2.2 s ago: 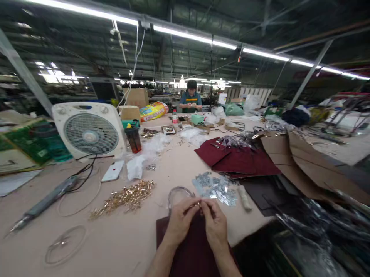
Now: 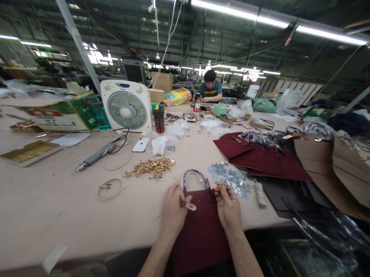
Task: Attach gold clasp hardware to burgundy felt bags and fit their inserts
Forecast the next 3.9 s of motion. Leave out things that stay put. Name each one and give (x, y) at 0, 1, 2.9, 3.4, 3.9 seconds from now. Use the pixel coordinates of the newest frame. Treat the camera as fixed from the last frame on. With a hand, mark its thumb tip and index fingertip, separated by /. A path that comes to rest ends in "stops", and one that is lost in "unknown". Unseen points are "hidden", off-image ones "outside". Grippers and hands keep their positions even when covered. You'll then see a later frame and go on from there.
gold twist lock: (219, 187) (207, 196) stops
gold slotted lock plate: (191, 206) (166, 193) stops
left hand: (189, 197)/(184, 202) (185, 191)/(196, 187) unknown
right hand: (223, 186)/(223, 185) (212, 195)/(211, 191) (213, 202)/(203, 194) (211, 203)/(202, 196) (210, 207)/(201, 196)

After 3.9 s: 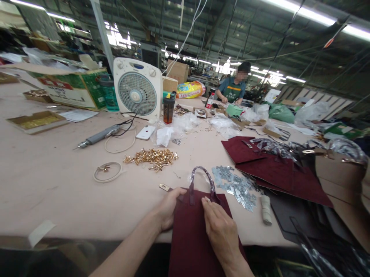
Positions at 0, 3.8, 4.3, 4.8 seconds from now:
burgundy felt bag panel with handle: (195, 232) hidden hidden (205, 203)
gold twist lock: (207, 200) (204, 191) stops
right hand: (210, 213)/(201, 199) (134, 169)/(144, 153) (123, 196)/(136, 163) (141, 162)/(144, 153)

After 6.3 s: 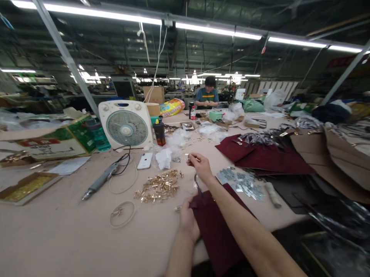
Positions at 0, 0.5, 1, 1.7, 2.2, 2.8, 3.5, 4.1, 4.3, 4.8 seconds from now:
burgundy felt bag panel with handle: (217, 231) (225, 226) (230, 225) (230, 224) (231, 225) (229, 224) (229, 222) (222, 214) (220, 214) (213, 213)
gold hinged clasp: (187, 157) (207, 206) (207, 205) (205, 209) (207, 210) (206, 206) (202, 203) (200, 207) (196, 206) (196, 206)
left hand: (198, 196)/(207, 193) (196, 199)/(204, 189) (199, 201)/(205, 186) (198, 199)/(205, 186) (199, 199)/(206, 186) (198, 200)/(204, 186) (199, 200)/(203, 186) (195, 198)/(203, 187) (193, 194)/(204, 190) (191, 194)/(203, 188)
right hand: (190, 156)/(188, 157) (214, 206)/(208, 203) (211, 209)/(211, 205) (208, 212)/(208, 210) (210, 211)/(208, 205) (208, 209)/(205, 204) (206, 208)/(202, 202) (202, 213)/(200, 208) (206, 202)/(202, 195) (183, 183)/(181, 174)

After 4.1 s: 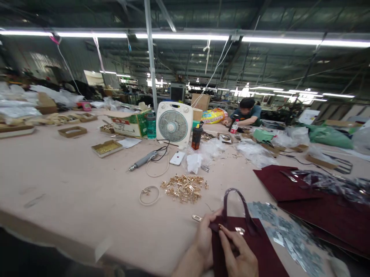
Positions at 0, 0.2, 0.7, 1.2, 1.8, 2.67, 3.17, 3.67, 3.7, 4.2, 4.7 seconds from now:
burgundy felt bag panel with handle: (246, 252) (243, 250) (234, 244) (241, 257) outside outside outside outside outside outside outside
gold twist lock: (240, 231) (240, 231) (240, 231) (260, 240) (284, 251) hidden hidden hidden hidden hidden hidden
gold hinged clasp: (220, 228) (216, 224) (216, 224) (222, 222) (241, 237) (255, 230) stops
gold hinged clasp: hidden hidden hidden (210, 179) (291, 244) (292, 265) (282, 268) (291, 259) (292, 259) (288, 260) (282, 257)
left hand: (217, 215)/(229, 208) (215, 209)/(230, 212) (213, 208)/(229, 209) (217, 211)/(230, 212) (230, 222)/(237, 219) unknown
right hand: (220, 236)/(219, 229) (228, 226)/(226, 216) (206, 192)/(207, 183) (210, 183)/(207, 178) (289, 246)/(291, 248) (294, 270)/(289, 269) (288, 274)/(279, 270) (292, 261)/(287, 258) (292, 262)/(287, 258) (288, 263)/(285, 261) (283, 261)/(279, 256)

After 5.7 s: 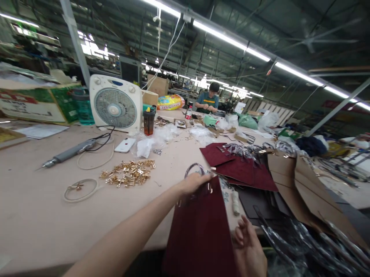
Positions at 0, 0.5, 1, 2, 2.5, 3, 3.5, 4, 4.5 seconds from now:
burgundy felt bag panel with handle: (198, 229) (197, 229) (195, 229) (190, 222) (193, 220) (189, 228) (183, 231) stops
gold hinged clasp: (179, 202) (214, 205) (244, 207) (225, 207) (219, 207) stops
small silver backing plate: hidden hidden hidden hidden hidden (220, 185) (188, 197) (185, 200) (185, 199)

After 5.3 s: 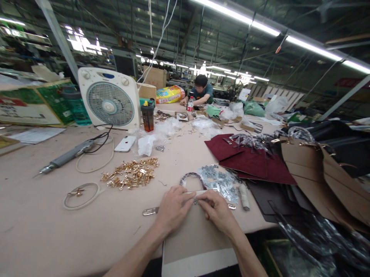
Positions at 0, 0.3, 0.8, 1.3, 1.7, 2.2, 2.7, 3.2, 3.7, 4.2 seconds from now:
burgundy felt bag panel with handle: (195, 235) (195, 234) (196, 234) (195, 235) (196, 234) (196, 233) (197, 233) (205, 222) stops
right hand: (199, 200)/(196, 201) (199, 200)/(197, 202) (199, 200)/(197, 202) (201, 200)/(198, 202) (201, 200)/(199, 202) (200, 199)/(199, 202) (201, 199)/(198, 198) (214, 200)/(211, 193) (248, 197)/(250, 187) (236, 187)/(232, 181)

